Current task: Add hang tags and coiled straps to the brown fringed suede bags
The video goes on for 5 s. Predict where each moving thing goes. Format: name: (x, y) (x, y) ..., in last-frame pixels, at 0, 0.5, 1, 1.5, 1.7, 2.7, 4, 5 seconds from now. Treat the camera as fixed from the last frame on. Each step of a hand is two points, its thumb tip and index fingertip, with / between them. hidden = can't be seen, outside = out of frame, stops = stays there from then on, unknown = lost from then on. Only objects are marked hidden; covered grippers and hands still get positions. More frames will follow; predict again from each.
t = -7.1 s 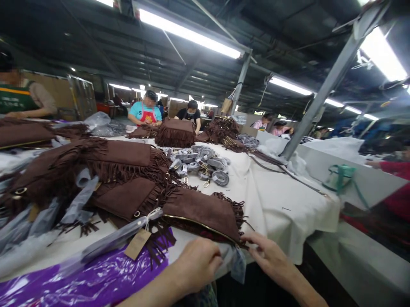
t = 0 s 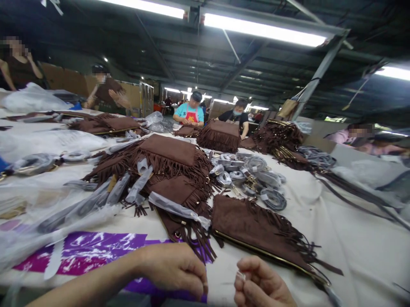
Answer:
brown fringed suede bag: (258, 230) (257, 227) (252, 225) (250, 224) (253, 225) (250, 226) (243, 223) (243, 217)
brown paper hang tag: hidden (217, 267) (216, 269) (213, 261) (213, 261) hidden (219, 233) (212, 234)
left hand: (202, 286)/(205, 297) (205, 217)/(201, 220) (200, 215)/(200, 219) (193, 214)/(196, 218) (199, 217)/(204, 216) (195, 212)/(196, 218) (201, 217)/(198, 219) (199, 209)/(199, 208)

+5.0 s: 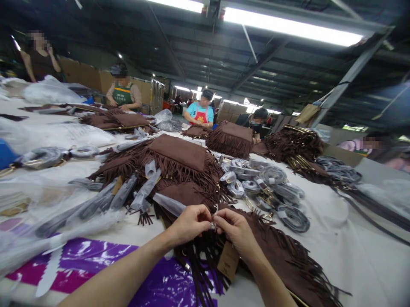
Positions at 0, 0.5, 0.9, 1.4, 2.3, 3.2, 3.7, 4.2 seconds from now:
brown fringed suede bag: (279, 256) (279, 256) (279, 256) (279, 256) (275, 254) (241, 227) stops
brown paper hang tag: (228, 260) (229, 260) (228, 258) (217, 256) hidden (201, 208) stops
left hand: (212, 226)/(211, 223) (216, 225)/(219, 226) (216, 223)/(213, 225) (208, 219)/(205, 218) (215, 228)/(223, 229) (116, 202)/(133, 196) (19, 240)/(37, 230) (77, 239)/(83, 243)
right hand: (213, 217)/(214, 223) (215, 217)/(215, 221) (216, 216)/(217, 220) (230, 271)/(218, 252) (219, 232)/(215, 239) unknown

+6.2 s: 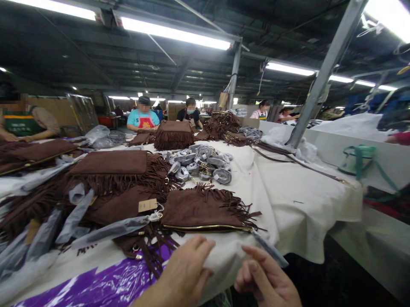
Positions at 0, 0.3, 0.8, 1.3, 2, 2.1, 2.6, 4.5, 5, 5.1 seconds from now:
coiled strap in plastic wrap: (174, 168) (174, 168) (174, 168) (174, 168) (174, 168) (174, 168) (174, 168) (175, 166) (143, 211) (142, 211)
left hand: (210, 271)/(218, 248) (186, 204)/(189, 208) (188, 196)/(189, 200) (183, 195)/(183, 199) (183, 197)/(184, 199) (183, 197)/(185, 199) (182, 196)/(183, 198) (172, 171)/(174, 168) (126, 215)/(140, 212) (125, 206)/(134, 207)
right hand: (248, 261)/(236, 251) (232, 240)/(232, 250) (223, 223)/(218, 227) (197, 216)/(196, 223) (181, 209)/(178, 214) (186, 208)/(184, 213) (180, 210)/(179, 216) (179, 204)/(180, 213) stops

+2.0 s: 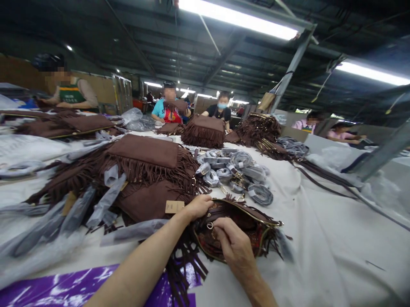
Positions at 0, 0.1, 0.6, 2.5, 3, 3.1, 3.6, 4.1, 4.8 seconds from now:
brown fringed suede bag: (237, 227) (235, 226) (235, 225) (238, 217) (245, 230) (245, 231) (248, 233) stops
coiled strap in plastic wrap: (203, 169) (203, 169) (203, 169) (205, 165) (169, 209) (168, 210) (167, 208) (172, 213) (172, 216)
left hand: (212, 205)/(213, 208) (212, 205)/(214, 208) (211, 204)/(212, 207) (203, 172)/(205, 169) (154, 212)/(168, 212) (154, 201)/(162, 205) (180, 188)/(181, 190) (203, 204)/(207, 203) (208, 212)/(208, 212)
right hand: (218, 227)/(212, 231) (224, 227)/(219, 232) (213, 225)/(210, 231) (212, 217)/(210, 226) stops

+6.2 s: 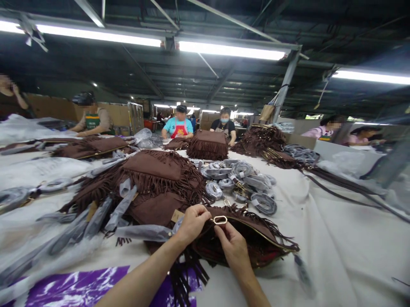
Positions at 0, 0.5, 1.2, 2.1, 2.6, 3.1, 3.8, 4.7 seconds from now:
coiled strap in plastic wrap: (179, 226) (182, 223) (181, 225) (183, 226) (183, 227) (183, 228) (187, 229) (233, 253)
left hand: (208, 214)/(208, 220) (221, 227)/(218, 235) (217, 220)/(215, 228) (214, 232)/(217, 225) (212, 233)/(217, 227) (215, 233)/(217, 227) (189, 204)/(193, 208) (214, 232)/(216, 235)
right hand: (215, 226)/(214, 229) (217, 207)/(217, 213) (222, 215)/(226, 210) (220, 228)/(219, 227) (219, 231)/(216, 234) (218, 233)/(214, 235) (190, 243)/(181, 232) (254, 269)/(233, 253)

